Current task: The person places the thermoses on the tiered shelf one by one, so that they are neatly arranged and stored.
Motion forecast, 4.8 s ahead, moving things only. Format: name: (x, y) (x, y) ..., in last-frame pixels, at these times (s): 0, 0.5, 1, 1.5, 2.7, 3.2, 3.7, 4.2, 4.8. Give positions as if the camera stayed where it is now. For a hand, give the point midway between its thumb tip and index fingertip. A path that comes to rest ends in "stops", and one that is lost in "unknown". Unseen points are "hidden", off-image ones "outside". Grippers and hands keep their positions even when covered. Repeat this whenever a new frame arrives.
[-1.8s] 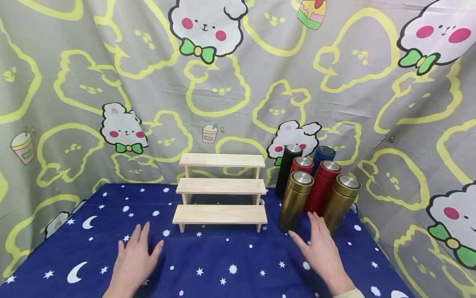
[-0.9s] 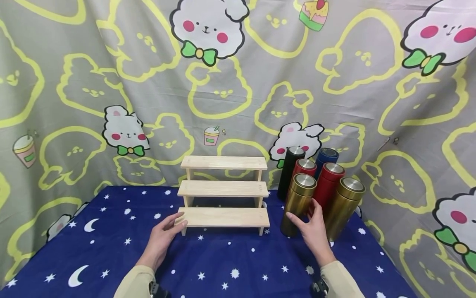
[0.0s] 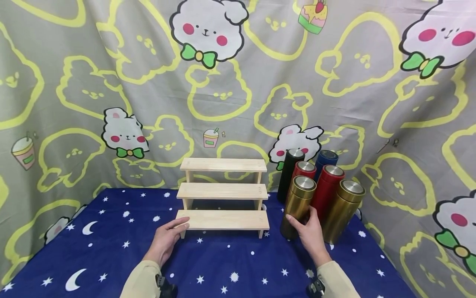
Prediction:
gold thermos: (298, 207) (297, 206) (291, 198) (285, 190) (261, 166) (250, 159) (239, 151) (227, 146) (216, 137)
right hand: (298, 211) (297, 209) (292, 202) (286, 194) (262, 170) (250, 160) (239, 153) (227, 148) (215, 140)

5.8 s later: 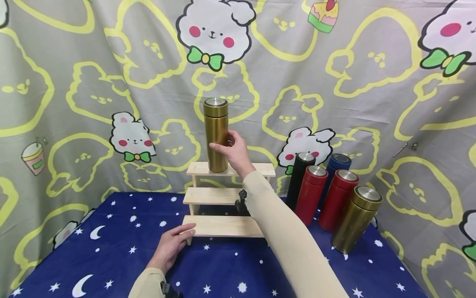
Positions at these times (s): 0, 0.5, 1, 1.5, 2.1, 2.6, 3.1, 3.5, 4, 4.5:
right hand: (216, 137) (220, 138) (221, 138) (225, 140) (240, 157) (259, 180) (286, 200) (312, 215) (337, 231) (360, 235)

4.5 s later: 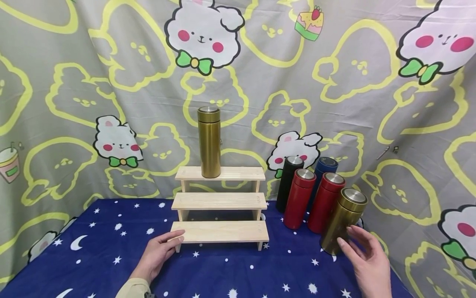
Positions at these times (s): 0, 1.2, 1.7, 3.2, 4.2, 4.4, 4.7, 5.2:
gold thermos: (344, 220) (344, 220) (344, 220) (332, 215) (304, 198) (300, 193) (293, 188) (284, 180)
right hand: (348, 235) (349, 232) (347, 230) (334, 224) (307, 205) (303, 201) (296, 195) (287, 187)

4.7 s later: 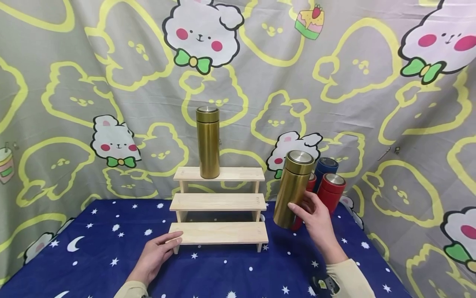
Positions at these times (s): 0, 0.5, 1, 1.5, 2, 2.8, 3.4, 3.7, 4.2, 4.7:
gold thermos: (293, 190) (283, 181) (278, 174) (273, 167) (267, 158) (258, 144) stops
right hand: (296, 197) (287, 188) (282, 181) (275, 174) (270, 165) (259, 151) (257, 147) (258, 148) (260, 150) (264, 166)

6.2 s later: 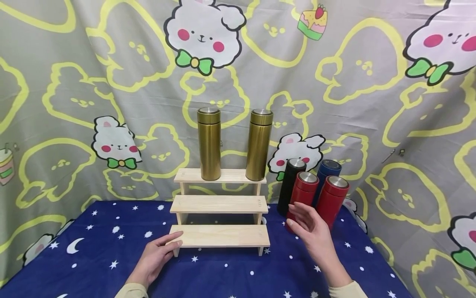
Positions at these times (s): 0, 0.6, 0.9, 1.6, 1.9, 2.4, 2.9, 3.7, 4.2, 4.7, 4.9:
right hand: (292, 211) (308, 217) (311, 215) (309, 212) (307, 211) (304, 209) (302, 209) (303, 206) (303, 206) (298, 205) (296, 205)

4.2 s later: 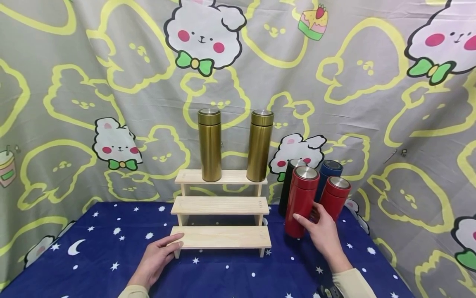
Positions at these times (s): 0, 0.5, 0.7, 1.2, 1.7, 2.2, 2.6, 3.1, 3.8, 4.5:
red thermos: (301, 203) (298, 201) (295, 201) (289, 200) (281, 200) (272, 198) (265, 199) (255, 200) (243, 199) (226, 196)
right hand: (304, 207) (300, 206) (297, 206) (290, 207) (282, 206) (274, 205) (266, 206) (256, 206) (244, 205) (226, 200)

